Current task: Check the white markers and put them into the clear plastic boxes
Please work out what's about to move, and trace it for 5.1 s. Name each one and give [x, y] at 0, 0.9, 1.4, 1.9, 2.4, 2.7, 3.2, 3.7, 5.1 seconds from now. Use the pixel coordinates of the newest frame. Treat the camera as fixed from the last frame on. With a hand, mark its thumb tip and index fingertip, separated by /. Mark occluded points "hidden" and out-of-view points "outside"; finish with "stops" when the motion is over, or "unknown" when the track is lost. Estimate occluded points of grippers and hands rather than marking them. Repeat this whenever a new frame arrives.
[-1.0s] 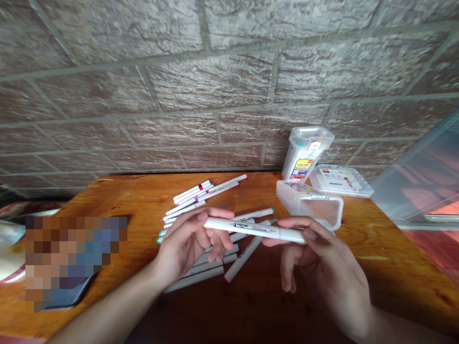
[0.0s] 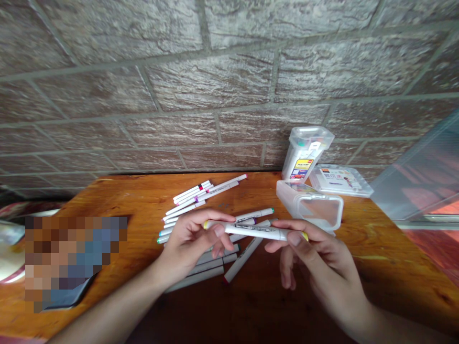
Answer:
left hand: [227, 225]/[236, 221] [234, 234]/[237, 227] [231, 231]/[238, 227] [231, 228]/[237, 228] [231, 229]/[237, 228] [230, 228]/[238, 227] [232, 229]/[238, 228] [234, 232]/[238, 230] [227, 225]/[238, 225]
right hand: [289, 230]/[273, 226] [275, 236]/[271, 232] [278, 234]/[272, 233] [279, 235]/[272, 233] [279, 235]/[272, 233] [279, 235]/[272, 233] [278, 235]/[272, 234] [277, 236]/[271, 234] [285, 230]/[273, 231]

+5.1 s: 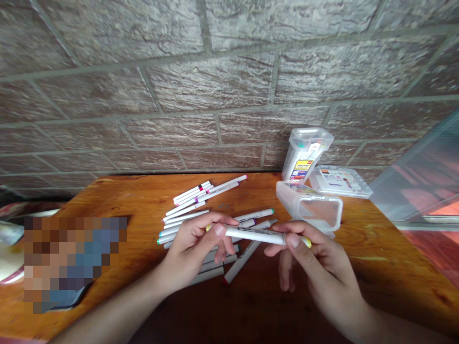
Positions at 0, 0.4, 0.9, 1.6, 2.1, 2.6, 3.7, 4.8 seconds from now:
left hand: [227, 226]/[238, 226] [220, 220]/[237, 222] [214, 214]/[237, 219] [212, 214]/[236, 219] [214, 214]/[236, 218] [228, 225]/[235, 221] [227, 225]/[236, 220] [221, 231]/[233, 229]
right hand: [285, 231]/[273, 232] [293, 228]/[278, 230] [299, 225]/[280, 227] [308, 225]/[279, 225] [293, 231]/[277, 227] [286, 230]/[275, 227] [289, 234]/[277, 228] [287, 235]/[277, 234]

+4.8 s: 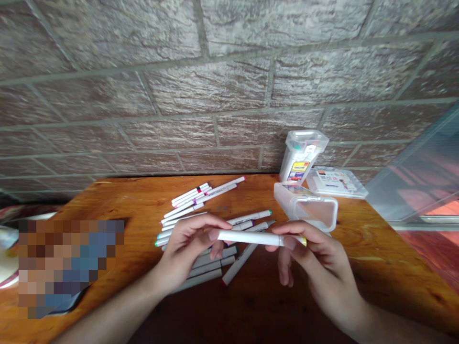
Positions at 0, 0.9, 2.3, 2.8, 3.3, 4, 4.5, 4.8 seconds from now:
left hand: [219, 232]/[230, 230] [232, 246]/[233, 232] [232, 241]/[233, 234] [226, 234]/[231, 229] [221, 229]/[231, 221] [216, 224]/[230, 219] [213, 221]/[231, 217] [211, 219]/[231, 218]
right hand: [283, 236]/[274, 235] [280, 242]/[274, 235] [274, 242]/[273, 236] [282, 235]/[272, 231] [287, 230]/[273, 227] [294, 228]/[277, 227] [299, 227]/[279, 225] [300, 227]/[278, 225]

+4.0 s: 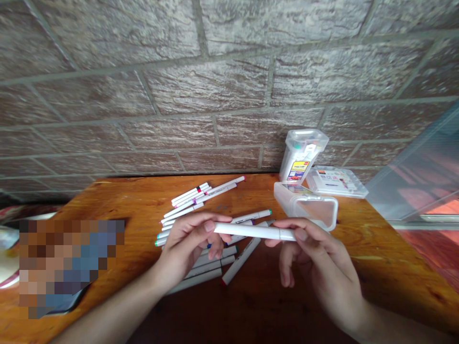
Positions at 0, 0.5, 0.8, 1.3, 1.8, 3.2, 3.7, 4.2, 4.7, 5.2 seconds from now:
left hand: [215, 224]/[230, 219] [212, 221]/[231, 217] [211, 219]/[231, 218] [217, 221]/[230, 217] [231, 236]/[232, 229] [231, 235]/[233, 230] [225, 231]/[233, 228] [233, 240]/[231, 234] [228, 233]/[231, 230] [220, 228]/[230, 222]
right hand: [294, 228]/[276, 227] [298, 227]/[278, 224] [299, 227]/[278, 225] [292, 225]/[274, 224] [275, 236]/[272, 231] [279, 233]/[272, 232] [282, 232]/[272, 230] [271, 242]/[273, 236] [280, 235]/[272, 232] [288, 231]/[273, 229]

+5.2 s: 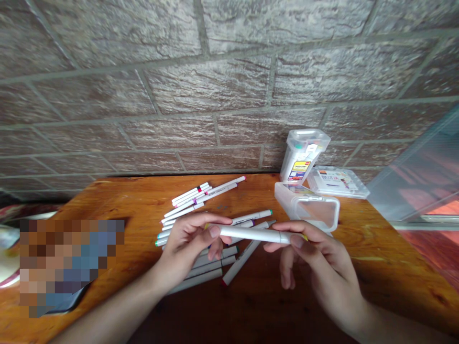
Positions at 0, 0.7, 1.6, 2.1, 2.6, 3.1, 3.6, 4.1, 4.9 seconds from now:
left hand: [221, 228]/[231, 222] [221, 227]/[231, 222] [233, 236]/[229, 233] [216, 226]/[230, 222] [217, 224]/[229, 221] [232, 237]/[234, 226] [232, 238]/[235, 231] [229, 240]/[234, 229] [235, 241]/[235, 232]
right hand: [290, 232]/[274, 229] [293, 231]/[275, 229] [278, 238]/[273, 234] [297, 230]/[277, 228] [287, 233]/[275, 227] [278, 239]/[272, 230] [278, 237]/[272, 234] [284, 235]/[275, 234] [273, 242]/[273, 238]

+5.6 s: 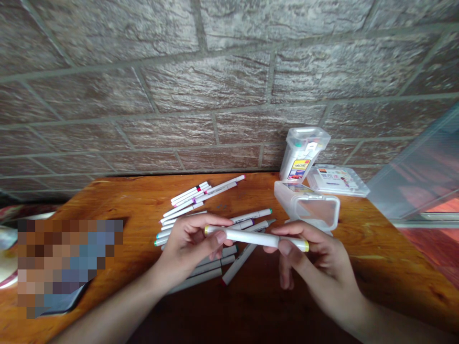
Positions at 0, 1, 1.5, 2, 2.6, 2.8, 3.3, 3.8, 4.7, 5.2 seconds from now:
white marker with yellow ends: [257, 239] [256, 240] [255, 239] [255, 237] [255, 238] [255, 237] [255, 235] [254, 232] [251, 227] [251, 227]
left hand: [229, 234]/[233, 226] [234, 243]/[234, 235] [234, 246]/[233, 231] [232, 244]/[231, 229] [231, 236]/[233, 230] [229, 232]/[233, 227] [221, 227]/[230, 221] [216, 225]/[228, 217] [209, 219]/[226, 211] [207, 218]/[227, 210]
right hand: [277, 238]/[273, 238] [276, 238]/[273, 238] [270, 243]/[274, 234] [271, 243]/[274, 235] [272, 242]/[274, 235] [275, 239]/[275, 234] [282, 232]/[273, 231] [290, 229]/[274, 227] [299, 223]/[281, 222] [300, 224]/[282, 221]

